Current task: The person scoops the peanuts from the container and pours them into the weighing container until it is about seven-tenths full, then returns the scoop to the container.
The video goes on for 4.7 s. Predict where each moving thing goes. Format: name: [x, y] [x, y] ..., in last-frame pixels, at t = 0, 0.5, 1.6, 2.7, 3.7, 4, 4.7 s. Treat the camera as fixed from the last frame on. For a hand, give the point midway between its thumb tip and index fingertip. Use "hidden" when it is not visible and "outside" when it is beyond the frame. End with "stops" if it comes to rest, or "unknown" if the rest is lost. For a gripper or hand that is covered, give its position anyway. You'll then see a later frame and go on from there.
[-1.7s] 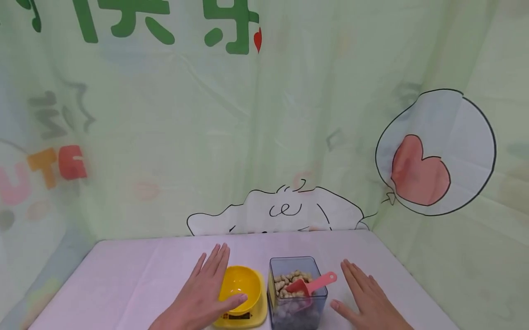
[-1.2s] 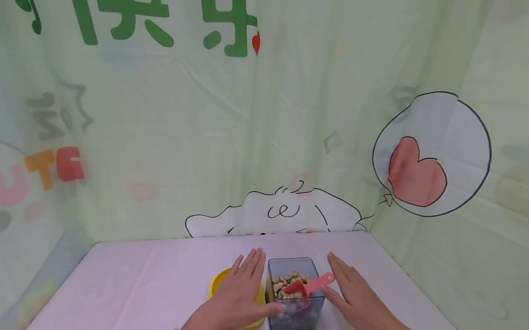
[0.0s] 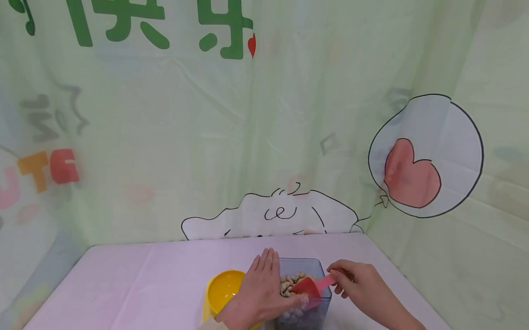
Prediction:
pink plastic scoop: [312, 286] [319, 271] [312, 286] [304, 277] [306, 287] stops
right hand: [339, 274] [347, 257] [333, 271] [325, 265] [331, 273] stops

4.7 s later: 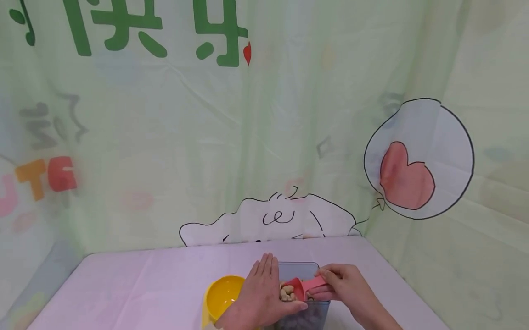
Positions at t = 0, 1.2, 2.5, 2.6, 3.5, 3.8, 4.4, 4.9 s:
pink plastic scoop: [303, 288] [308, 287] [312, 277] [312, 275] [311, 268] [298, 266] [271, 264] [262, 270]
scoopful of peanuts: [288, 292] [291, 291] [297, 277] [297, 276] [299, 270] [287, 267] [262, 268] [253, 275]
left hand: [303, 278] [302, 279] [299, 277] [294, 276] [244, 270] [241, 286] [235, 297] [235, 296]
right hand: [327, 273] [343, 274] [348, 267] [348, 266] [347, 260] [335, 256] [307, 250] [297, 255]

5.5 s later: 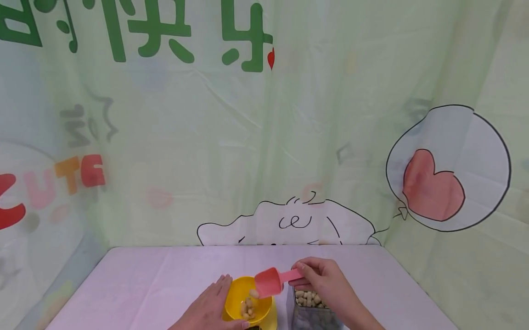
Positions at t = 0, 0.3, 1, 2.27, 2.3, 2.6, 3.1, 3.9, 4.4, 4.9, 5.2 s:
pink plastic scoop: [275, 280] [277, 280] [287, 274] [331, 286] [332, 286] [334, 289] [334, 290] [334, 290] [333, 290] [332, 285] [334, 280]
single peanut: [269, 286] [269, 286] [269, 286] [269, 286] [269, 286] hidden hidden hidden [252, 306] hidden hidden
left hand: [252, 297] [252, 298] [252, 291] [284, 279] [285, 280] [289, 287] [286, 287] [276, 285] [269, 298] [306, 275] [318, 285]
right hand: [305, 265] [307, 265] [321, 262] [369, 276] [369, 277] [372, 280] [373, 282] [373, 282] [372, 281] [369, 276] [368, 270]

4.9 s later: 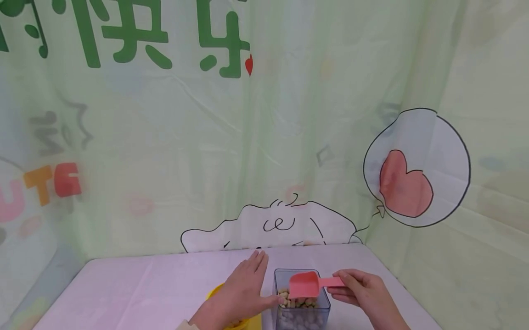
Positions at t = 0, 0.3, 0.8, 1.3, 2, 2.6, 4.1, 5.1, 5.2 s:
pink plastic scoop: [312, 284] [314, 279] [313, 282] [314, 288] [305, 297] [303, 296] [305, 293] [310, 291] [311, 291]
left hand: [287, 276] [299, 284] [301, 283] unknown
right hand: [347, 273] [346, 268] [334, 270] [328, 274] [324, 283] [323, 281] [331, 278] [340, 277] [342, 276]

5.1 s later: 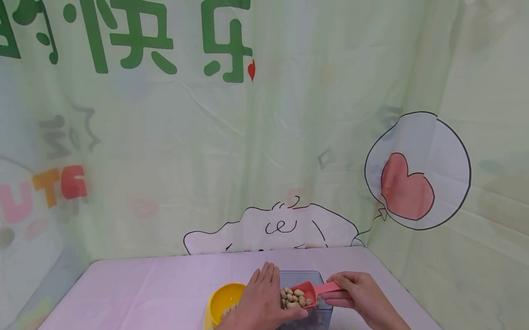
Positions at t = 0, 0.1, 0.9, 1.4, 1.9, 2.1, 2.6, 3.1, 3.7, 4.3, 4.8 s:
pink plastic scoop: [312, 292] [312, 292] [313, 284] [303, 276] [277, 276] [268, 278] [260, 281] [263, 284] [267, 281] [281, 273] [296, 272]
scoopful of peanuts: [294, 298] [295, 298] [299, 288] [290, 281] [264, 280] [256, 283] [241, 299] [234, 310] [234, 310] [234, 310] hidden
left hand: [304, 287] [303, 288] [286, 282] [266, 283] [245, 293] [241, 298] [239, 302] unknown
right hand: [342, 278] [344, 278] [346, 272] [339, 264] [312, 261] [303, 261] [291, 266] [294, 266] [299, 263] [315, 257] [331, 256]

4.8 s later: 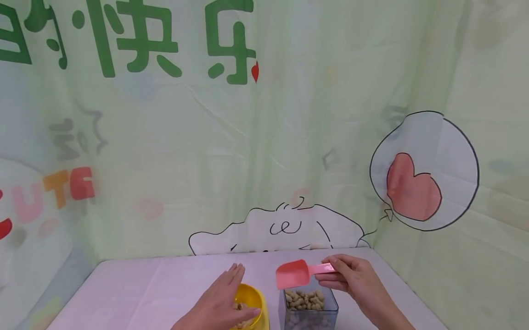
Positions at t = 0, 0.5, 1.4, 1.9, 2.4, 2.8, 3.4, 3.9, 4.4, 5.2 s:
pink plastic scoop: [301, 273] [318, 276] [316, 290] [308, 293] [308, 298] [309, 298] [310, 295] stops
left hand: [264, 286] [289, 283] [308, 290] stops
right hand: [336, 258] [352, 262] [339, 276] [332, 278] [333, 286] [335, 285] [340, 282] [345, 279] stops

